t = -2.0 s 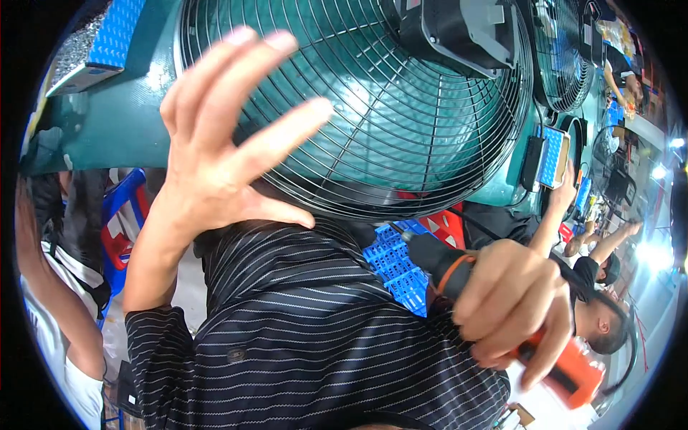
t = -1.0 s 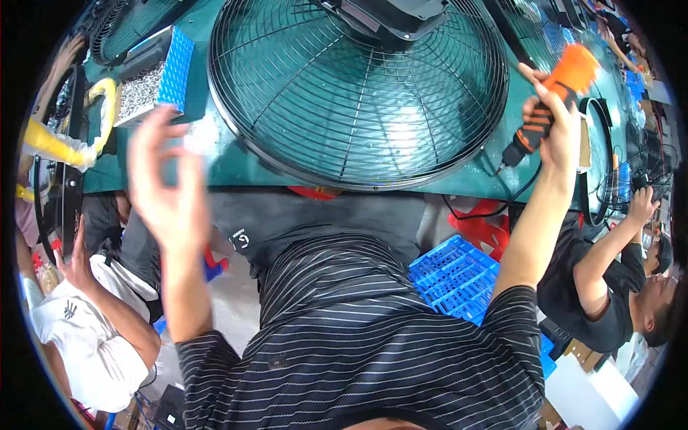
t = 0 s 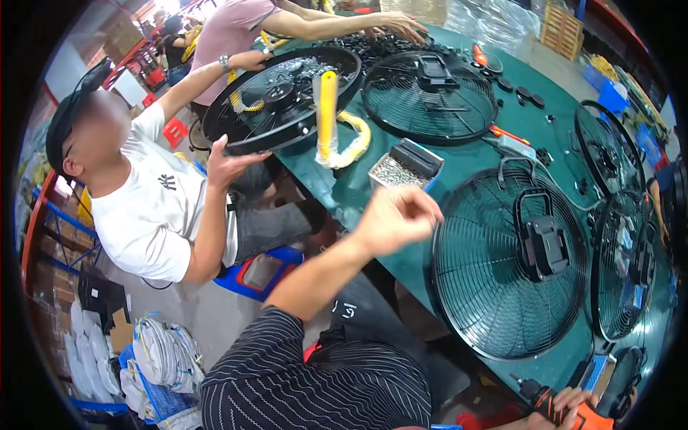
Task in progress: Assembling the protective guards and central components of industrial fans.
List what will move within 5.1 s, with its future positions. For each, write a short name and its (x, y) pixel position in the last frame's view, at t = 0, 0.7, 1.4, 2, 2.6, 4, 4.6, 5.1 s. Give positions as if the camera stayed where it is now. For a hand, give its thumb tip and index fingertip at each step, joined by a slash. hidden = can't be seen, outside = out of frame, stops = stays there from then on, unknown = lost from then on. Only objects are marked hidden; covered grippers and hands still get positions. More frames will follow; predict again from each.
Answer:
black wire fan guard with motor housing: (510, 261) (510, 261) (510, 261) (510, 261) (495, 286) (502, 273) (508, 263) (508, 263)
orange electric screwdriver: (570, 412) (545, 414) (546, 413) (531, 394) (537, 349) (539, 385) (576, 382) (570, 359)
small silver screw: hidden (452, 362) (449, 374) (484, 344) (492, 324) hidden hidden hidden
left hand: (431, 224)/(430, 217) (446, 364)/(456, 363) (441, 371)/(452, 369) (459, 355)/(473, 331) (449, 336)/(480, 305) (459, 224)/(456, 192) (387, 175)/(392, 155) (384, 156)/(383, 154)
right hand: (575, 410)/(596, 394) (552, 427)/(580, 400) (540, 427)/(571, 403) (523, 418)/(564, 388) (525, 372)/(559, 327) (525, 379)/(536, 367) (562, 364)/(576, 353) (554, 348)/(570, 343)

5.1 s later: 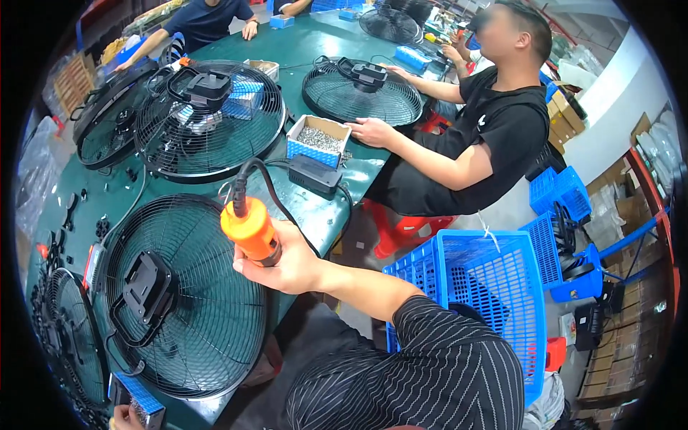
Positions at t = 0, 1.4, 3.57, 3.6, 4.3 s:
black wire fan guard with motor housing: (185, 296) (185, 296) (185, 296) (185, 296) (214, 319)
orange electric screwdriver: (256, 236) (286, 304) (239, 368) (235, 370) (195, 385)
small silver screw: hidden hidden (246, 371) (244, 372) (230, 382)
left hand: (130, 409)/(129, 408) (251, 397)/(244, 392) (261, 366)/(218, 373) (261, 366)/(218, 373) (254, 379)/(210, 362)
right hand: (239, 270)/(235, 244) (257, 360)/(230, 314) (265, 396)/(217, 361) (260, 396)/(211, 361) (219, 406)/(166, 374)

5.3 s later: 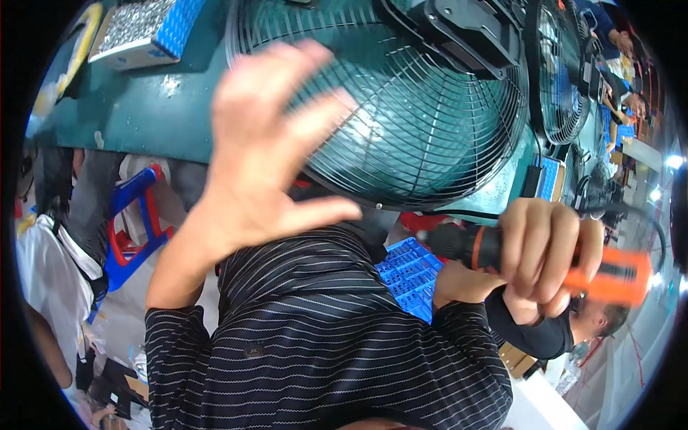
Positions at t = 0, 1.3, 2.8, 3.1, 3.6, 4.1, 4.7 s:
orange electric screwdriver: (543, 260) (543, 253) (567, 311) (576, 312) (525, 297) (519, 274) (497, 263)
small silver screw: hidden hidden hidden (361, 232) (411, 220) (397, 182) (366, 175)
left hand: (346, 196)/(345, 96) (136, 29)/(136, 12) (329, 201)/(338, 194) (360, 235)/(369, 222) (378, 219)/(366, 168) (366, 196)/(372, 130) (309, 178)/(346, 99)
right hand: (551, 312)/(590, 274) (512, 219)/(541, 207) (557, 310)/(590, 278) (561, 317)/(593, 282) (515, 341)/(575, 300) (498, 332)/(573, 267) (461, 331)/(557, 263)

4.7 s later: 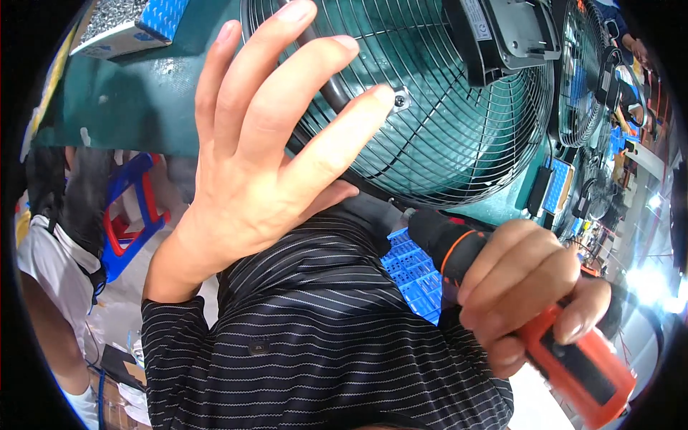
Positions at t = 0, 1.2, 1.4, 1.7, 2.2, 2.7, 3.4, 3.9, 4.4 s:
black wire fan guard with motor housing: (403, 81) (385, 38) (398, 36) stops
orange electric screwdriver: (521, 312) (556, 256) (557, 238) (552, 224) (550, 226) (556, 349) (558, 337) (541, 321) (517, 326)
small silver screw: hidden hidden hidden hidden hidden hidden (275, 165) (352, 239) (409, 218)
left hand: (315, 180)/(366, 99) (417, 213)/(455, 189) (413, 215)/(447, 177) (144, 9)/outside unknown
right hand: (476, 368)/(579, 329) (571, 239)/(582, 230) (561, 217)/(575, 208) (542, 197)/(567, 192) (538, 203)/(563, 197) (527, 356)/(571, 329) (541, 348)/(582, 319) (555, 342)/(586, 302) (488, 368)/(557, 351)

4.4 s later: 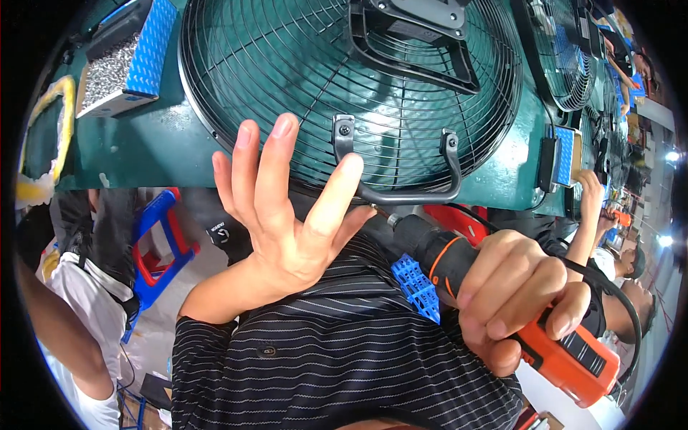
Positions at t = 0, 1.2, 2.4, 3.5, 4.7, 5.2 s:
orange electric screwdriver: (505, 306) (515, 295) (535, 294) (521, 269) (101, 150) (98, 143)
small silver screw: (373, 205) (354, 199) hidden hidden hidden hidden
small silver screw: hidden hidden hidden (340, 191) (214, 130) (219, 131)
left hand: (372, 204)/(359, 156) (305, 186)/(283, 119) (284, 197)/(285, 191) (281, 223)/(274, 204) (236, 160)/(196, 133) (240, 163)/(202, 135)
right hand: (477, 358)/(560, 332) (493, 362)/(525, 365) (593, 334)/(631, 278) (602, 309)/(636, 195) unknown

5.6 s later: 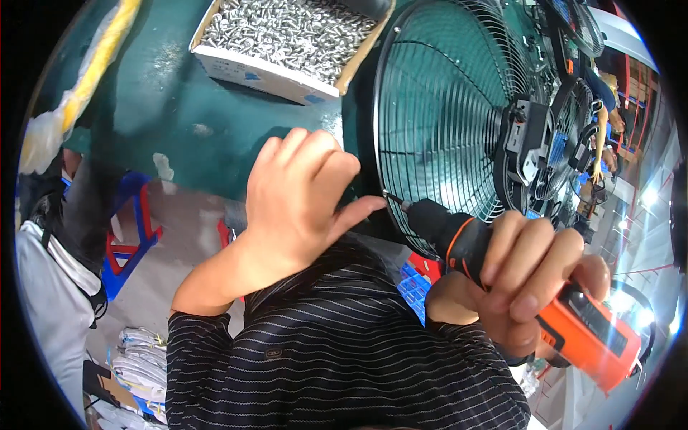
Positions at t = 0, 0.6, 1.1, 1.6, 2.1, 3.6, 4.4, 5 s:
black wire fan guard with motor housing: (462, 129) (460, 136) (559, 144) (602, 90) hidden hidden hidden hidden
orange electric screwdriver: (527, 285) (527, 316) (514, 277) (516, 257) (512, 235) (504, 210) stops
black wire fan guard with motor housing: (564, 151) (564, 151) (564, 151) (564, 151) (564, 151) (564, 151) (556, 135) (617, 92)
left hand: (363, 204)/(346, 173) (456, 266)/(483, 250) (632, 257)/(635, 229) unknown
right hand: (510, 344)/(600, 279) (542, 327)/(553, 309) (524, 272)/(529, 260) (518, 245)/(523, 235) (513, 229)/(508, 210) (535, 247)/(536, 208) (577, 147)/(589, 163) unknown

